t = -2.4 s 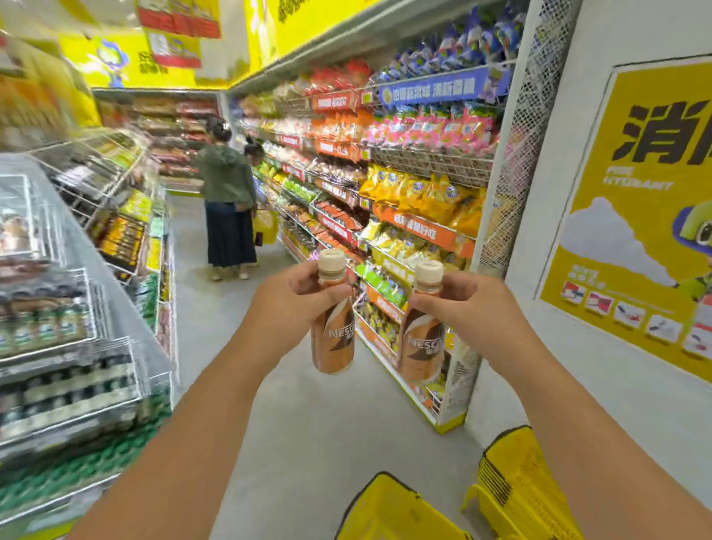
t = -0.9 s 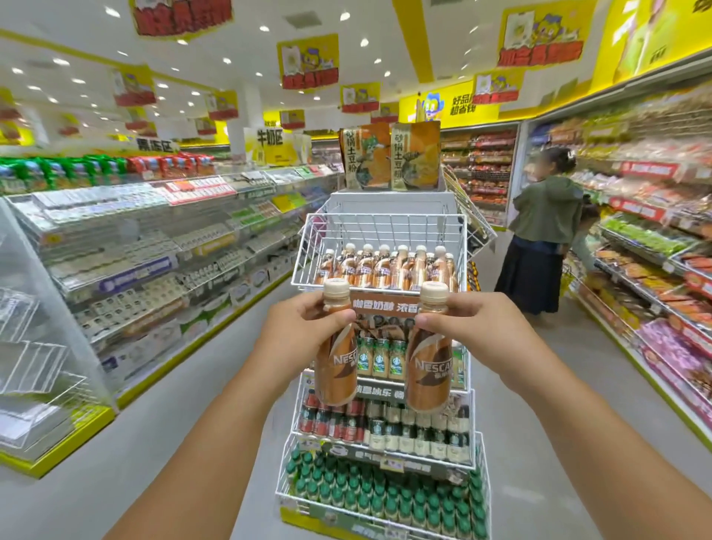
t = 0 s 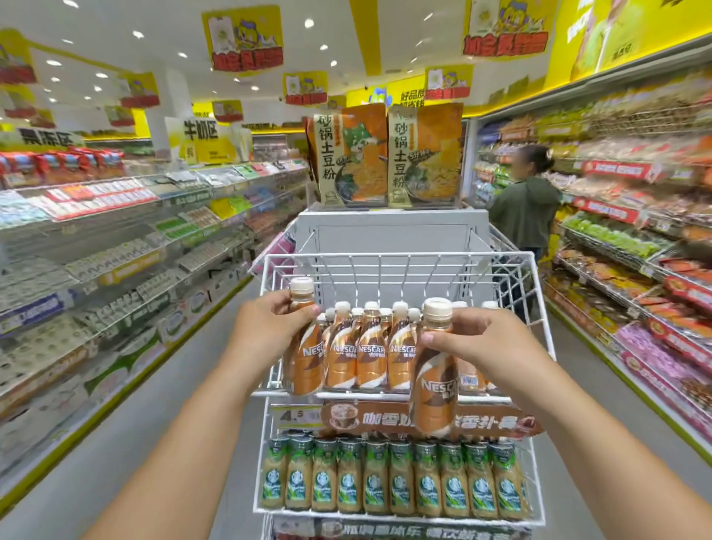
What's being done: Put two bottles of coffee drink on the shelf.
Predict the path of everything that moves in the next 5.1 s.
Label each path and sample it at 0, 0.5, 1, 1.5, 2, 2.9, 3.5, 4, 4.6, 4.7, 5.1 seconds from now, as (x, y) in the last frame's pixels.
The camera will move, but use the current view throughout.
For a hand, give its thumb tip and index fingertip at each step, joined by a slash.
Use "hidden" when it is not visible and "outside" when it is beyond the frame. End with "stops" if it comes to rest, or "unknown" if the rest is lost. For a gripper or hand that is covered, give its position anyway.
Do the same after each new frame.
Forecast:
Nescafe coffee bottle: (434, 371) (420, 349) (422, 354) (416, 331) (367, 330) (286, 337) stops
left hand: (318, 310)/(314, 302) (325, 310)/(317, 308) (328, 317)/(304, 310) (441, 353)/(408, 321) (384, 346)/(356, 322) (300, 346)/(276, 332) (289, 370)/(278, 343) (286, 364)/(278, 344) (344, 352)/(325, 324) (365, 353)/(343, 319) (436, 389)/(409, 342)
right hand: (418, 335)/(422, 330) (405, 317)/(411, 317) (411, 326)/(416, 327) (408, 308)/(409, 304) (418, 317)/(429, 274) (427, 351)/(440, 308) (421, 356)/(431, 315) (421, 352)/(432, 312) (446, 351)/(458, 312) (450, 355)/(460, 317) (479, 396)/(481, 341)

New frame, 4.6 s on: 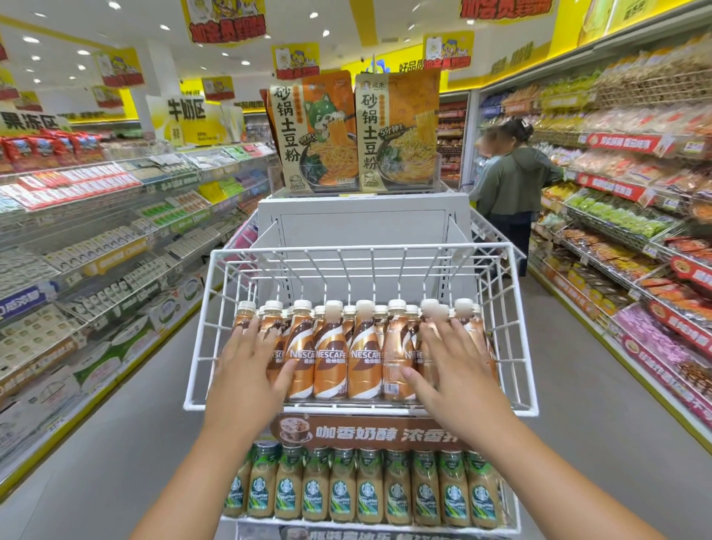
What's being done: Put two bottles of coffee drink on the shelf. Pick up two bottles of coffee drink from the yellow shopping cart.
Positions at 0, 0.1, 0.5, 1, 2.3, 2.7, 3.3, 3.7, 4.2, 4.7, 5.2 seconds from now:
left hand: (296, 361)/(277, 329) (317, 363)/(296, 323) (388, 411)/(362, 353) outside/(439, 464) unknown
right hand: (405, 363)/(423, 315) (410, 368)/(425, 320) (437, 419)/(445, 352) outside/(555, 480) unknown

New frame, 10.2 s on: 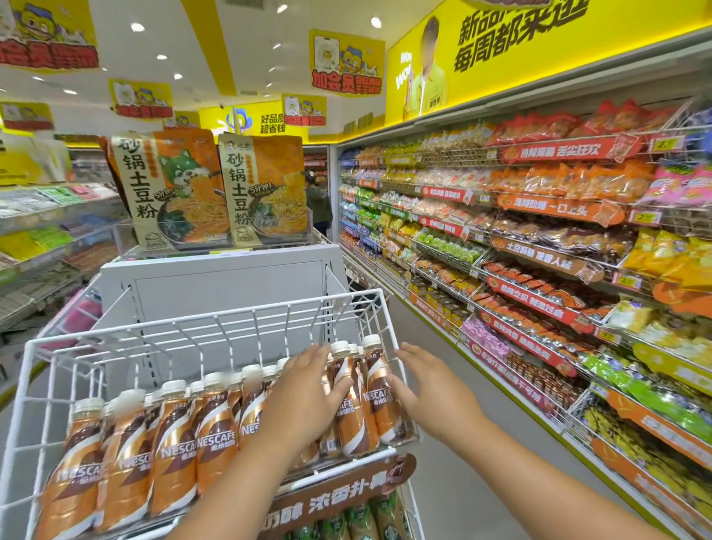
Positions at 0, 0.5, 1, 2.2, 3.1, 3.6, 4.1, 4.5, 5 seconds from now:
left hand: (351, 373)/(327, 334) (426, 448)/(408, 390) outside unknown
right hand: (387, 374)/(393, 343) (460, 447)/(481, 390) outside unknown

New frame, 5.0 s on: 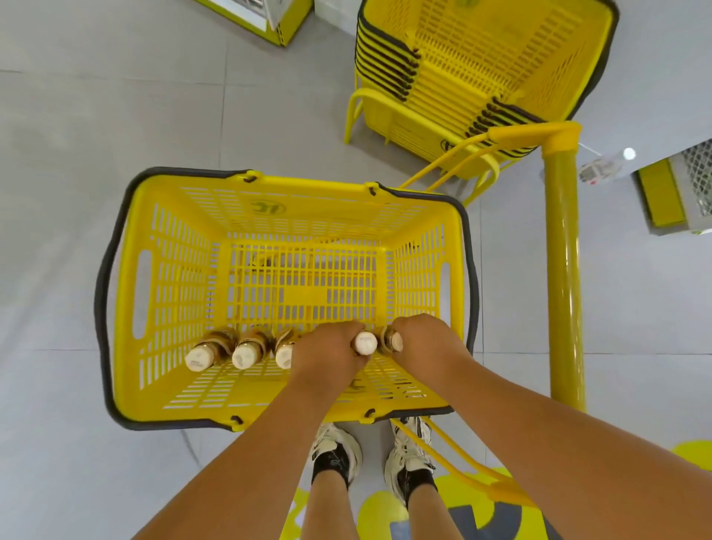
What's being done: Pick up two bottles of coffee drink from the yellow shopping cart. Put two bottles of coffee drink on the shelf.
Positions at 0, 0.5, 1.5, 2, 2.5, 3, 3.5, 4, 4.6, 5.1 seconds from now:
Nescafe coffee bottle: (364, 342) (338, 259) hidden hidden hidden hidden hidden hidden hidden hidden
Nescafe coffee bottle: (393, 340) (437, 289) hidden hidden hidden hidden hidden hidden hidden hidden
left hand: (371, 347)/(367, 327) (370, 277)/(344, 216) unknown
right hand: (394, 342)/(397, 340) (431, 315)/(447, 273) unknown

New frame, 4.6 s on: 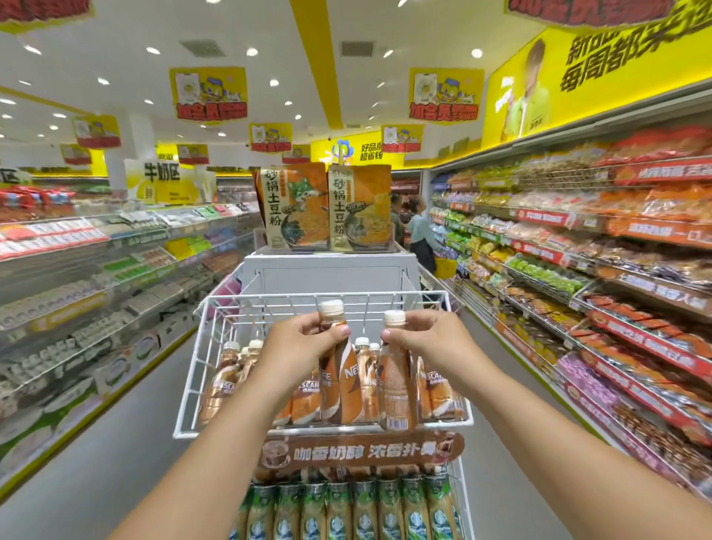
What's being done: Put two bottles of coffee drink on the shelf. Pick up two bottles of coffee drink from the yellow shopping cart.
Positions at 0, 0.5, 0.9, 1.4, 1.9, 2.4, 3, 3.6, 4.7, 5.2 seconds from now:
Nescafe coffee bottle: (338, 365) (347, 369) (354, 383) (352, 381) (352, 375) (352, 375) (352, 375) (352, 375) hidden hidden
Nescafe coffee bottle: (397, 373) (382, 371) (384, 383) (381, 379) (382, 375) (382, 375) (382, 375) (382, 375) hidden hidden
left hand: (348, 331)/(343, 327) (354, 336)/(350, 335) (360, 344)/(342, 331) (355, 336)/(341, 321) (366, 380)/(347, 342) (405, 494)/(369, 427) outside unknown
right hand: (376, 334)/(386, 324) (367, 334)/(375, 334) (373, 345)/(385, 335) (379, 343)/(386, 334) (391, 384)/(403, 346) (448, 496)/(454, 422) unknown

